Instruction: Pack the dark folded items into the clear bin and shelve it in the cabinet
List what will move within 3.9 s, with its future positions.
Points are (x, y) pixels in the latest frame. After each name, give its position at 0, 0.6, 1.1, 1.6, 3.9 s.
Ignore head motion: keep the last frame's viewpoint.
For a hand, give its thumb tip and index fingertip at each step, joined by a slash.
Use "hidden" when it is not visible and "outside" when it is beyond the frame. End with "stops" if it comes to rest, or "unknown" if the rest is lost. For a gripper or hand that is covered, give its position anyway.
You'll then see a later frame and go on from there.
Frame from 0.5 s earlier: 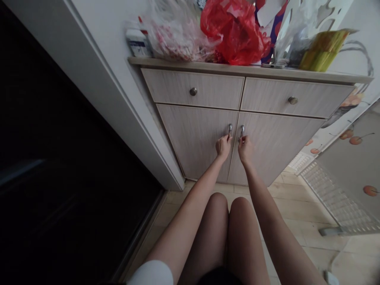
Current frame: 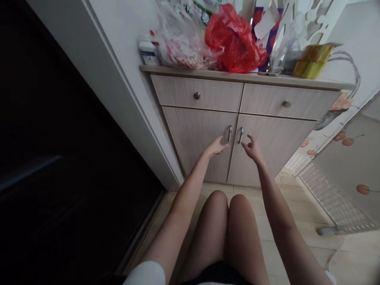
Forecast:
left wooden cabinet door: (202, 146) (202, 146) (201, 144) (200, 151) (132, 165)
right wooden cabinet door: (267, 150) (267, 150) (267, 150) (269, 156) (306, 185)
white cardboard box: hidden hidden hidden (5, 4) (225, 127)
left hand: (229, 144)/(225, 136) (219, 143)/(220, 134) (230, 135)/(227, 133) (224, 149)/(225, 147) (221, 131)/(219, 123)
right hand: (240, 142)/(246, 135) (245, 144)/(248, 132) (240, 135)/(245, 133) (247, 151)/(247, 152) (243, 127)/(243, 128)

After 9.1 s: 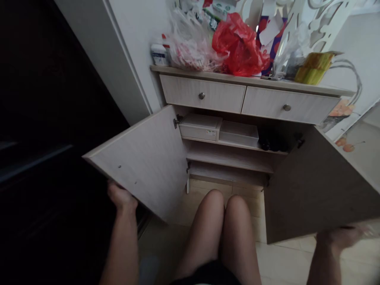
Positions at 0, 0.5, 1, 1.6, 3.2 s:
left wooden cabinet door: (148, 162) (190, 151) (203, 146) stops
right wooden cabinet door: hidden (278, 160) (267, 154) stops
left hand: (111, 174)/(124, 176) (194, 170)/(195, 169) (228, 147)/(229, 147) (231, 139)/(231, 140) unknown

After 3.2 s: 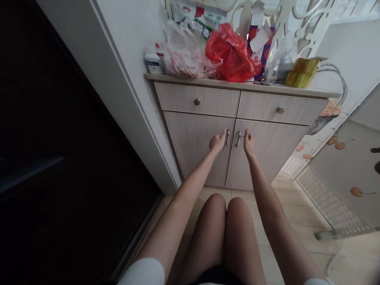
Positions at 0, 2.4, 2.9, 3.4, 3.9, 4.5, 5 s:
left wooden cabinet door: (201, 150) hidden (139, 167) stops
right wooden cabinet door: (265, 154) hidden hidden (316, 184) stops
clear plastic bin: (235, 137) (235, 137) (235, 137) (235, 137) (235, 137) (237, 159) (230, 195)

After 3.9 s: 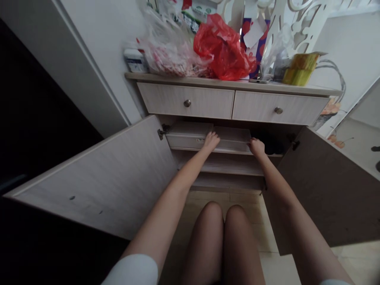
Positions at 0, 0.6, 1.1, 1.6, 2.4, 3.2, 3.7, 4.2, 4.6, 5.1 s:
clear plastic bin: (232, 140) (235, 165) (227, 207) (229, 204) (227, 204) (229, 206) (228, 205) (227, 203) (228, 204) (229, 207)
black patterned folded umbrella: (258, 144) (258, 144) (258, 144) (259, 141) (250, 151) (224, 194) (228, 192) stops
navy folded umbrella: (269, 146) (269, 146) (269, 146) (269, 146) (269, 146) (269, 146) (269, 146) (265, 142) (256, 149) (230, 205)
left hand: (217, 140)/(219, 142) (213, 173)/(214, 173) (200, 215)/(205, 214) (199, 205)/(201, 197) (197, 206)/(199, 197) (200, 207)/(202, 197) (198, 205)/(200, 197) stops
right hand: (248, 144)/(248, 143) (261, 175)/(259, 177) (258, 224)/(255, 226) (260, 151)/(264, 148) (261, 164)/(262, 157) (246, 194)/(240, 191) (250, 174)/(246, 165) (267, 150)/(267, 146) (265, 156)/(266, 151) (250, 209)/(243, 201)

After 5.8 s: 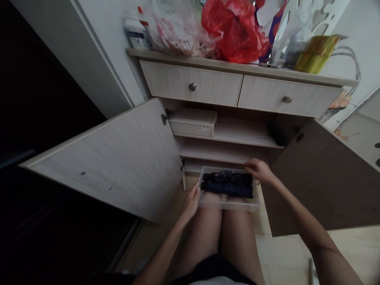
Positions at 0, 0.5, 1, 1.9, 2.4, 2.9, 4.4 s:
white cardboard box: (193, 123) (193, 123) (193, 123) (193, 123) (193, 123) (193, 122) (194, 134)
clear plastic bin: (228, 189) (228, 187) (229, 189) (228, 189) (229, 188) (226, 188) (250, 166)
black patterned folded umbrella: (229, 177) (229, 177) (229, 177) (229, 177) (229, 178) (228, 177) (254, 157)
navy folded umbrella: (228, 189) (228, 189) (228, 189) (228, 189) (228, 187) (226, 186) (251, 163)
dark blue patterned folded umbrella: (276, 133) (274, 132) (266, 140) (221, 206) (228, 203) (233, 195) (254, 176)
left hand: (200, 185)/(202, 180) (199, 184)/(201, 180) (200, 184)/(201, 179) (200, 185)/(202, 179) (201, 180)/(203, 178) (207, 128)/(206, 120) (170, 131)/(170, 133)
right hand: (248, 167)/(244, 164) (273, 143)/(276, 139) (272, 148)/(274, 146) (245, 199)/(242, 197) (252, 182)/(244, 184) (252, 182)/(244, 184) (272, 171)/(268, 171)

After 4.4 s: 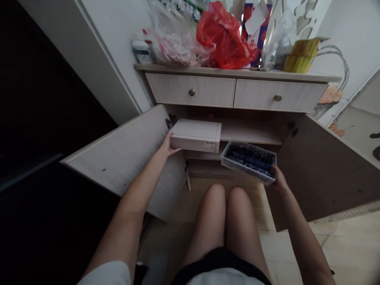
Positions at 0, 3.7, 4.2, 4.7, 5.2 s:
left wooden cabinet door: (128, 154) (128, 154) (128, 154) (154, 161) (188, 148)
right wooden cabinet door: (318, 174) (318, 174) (318, 174) (299, 170) (270, 149)
white cardboard box: (195, 135) (228, 120) stops
left hand: (174, 133)/(174, 135) (216, 124)/(214, 124) unknown
right hand: (270, 165)/(266, 166) (242, 121)/(243, 123) unknown

